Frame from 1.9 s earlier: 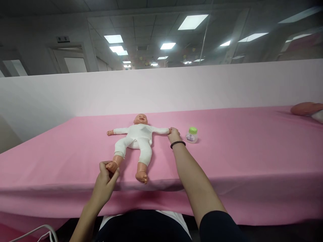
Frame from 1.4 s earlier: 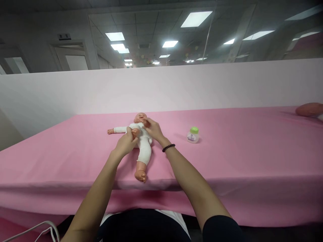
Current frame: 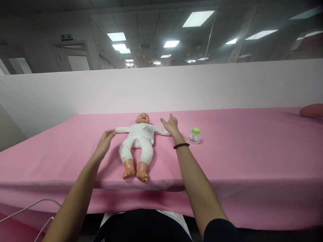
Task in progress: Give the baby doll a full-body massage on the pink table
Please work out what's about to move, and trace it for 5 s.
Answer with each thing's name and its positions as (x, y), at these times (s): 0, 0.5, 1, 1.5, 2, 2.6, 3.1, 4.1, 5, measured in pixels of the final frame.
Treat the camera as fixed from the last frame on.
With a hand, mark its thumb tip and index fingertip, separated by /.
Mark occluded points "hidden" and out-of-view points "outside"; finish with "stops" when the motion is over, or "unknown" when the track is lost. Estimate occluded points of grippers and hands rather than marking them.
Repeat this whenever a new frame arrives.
left hand: (114, 132)/(114, 132) (115, 129)/(112, 131) (126, 124)/(123, 123) (133, 128)/(134, 125) (122, 123)/(120, 121) (132, 129)/(132, 124) (121, 124)/(120, 123) (123, 125)/(119, 124) (130, 128)/(131, 124)
right hand: (161, 120)/(169, 115) (140, 179)/(138, 163) (144, 150)/(141, 142) (138, 139)/(137, 131) (153, 175)/(146, 173) (133, 141)/(130, 135) (152, 175)/(148, 178) (147, 175)/(142, 173) (132, 146)/(128, 141)

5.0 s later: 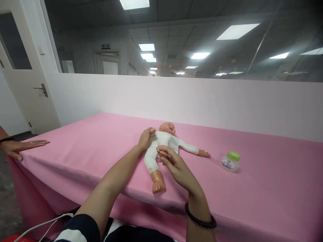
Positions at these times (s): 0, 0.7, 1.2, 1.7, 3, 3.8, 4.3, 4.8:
left hand: (153, 134)/(154, 129) (150, 130)/(150, 125) (150, 130)/(150, 126) (142, 125)/(141, 124) unknown
right hand: (161, 155)/(156, 148) (174, 160)/(167, 152) (164, 156)/(159, 148) (180, 188)/(171, 181) (180, 191)/(170, 185) (172, 173)/(163, 165) (177, 180)/(167, 172) (163, 152)/(157, 147)

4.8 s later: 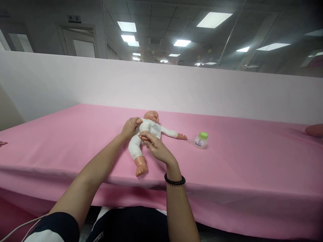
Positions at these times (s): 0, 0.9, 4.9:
baby doll in white bodysuit: (148, 132) (148, 132) (201, 155)
left hand: (138, 125)/(140, 121) (119, 122)/(114, 121) unknown
right hand: (144, 140)/(138, 137) (162, 176)/(152, 176) (225, 85)/outside

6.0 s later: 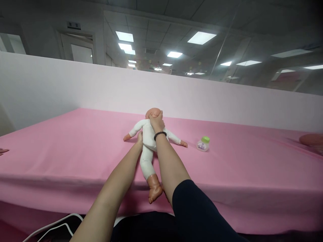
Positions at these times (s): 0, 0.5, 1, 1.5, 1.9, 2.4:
right hand: (150, 115)/(163, 111) (149, 121)/(161, 120) (157, 127)/(157, 126) (155, 129)/(153, 129) (155, 129)/(152, 130) (155, 133)/(153, 134)

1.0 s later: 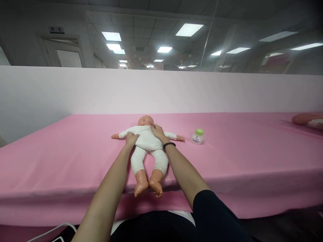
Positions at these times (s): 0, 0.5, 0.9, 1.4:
left hand: (138, 133)/(135, 132) (144, 127)/(145, 126) (144, 128)/(145, 129) (144, 133)/(146, 133)
right hand: (151, 125)/(151, 124) (149, 127)/(146, 127) (148, 128)/(146, 128) (148, 131)/(146, 133)

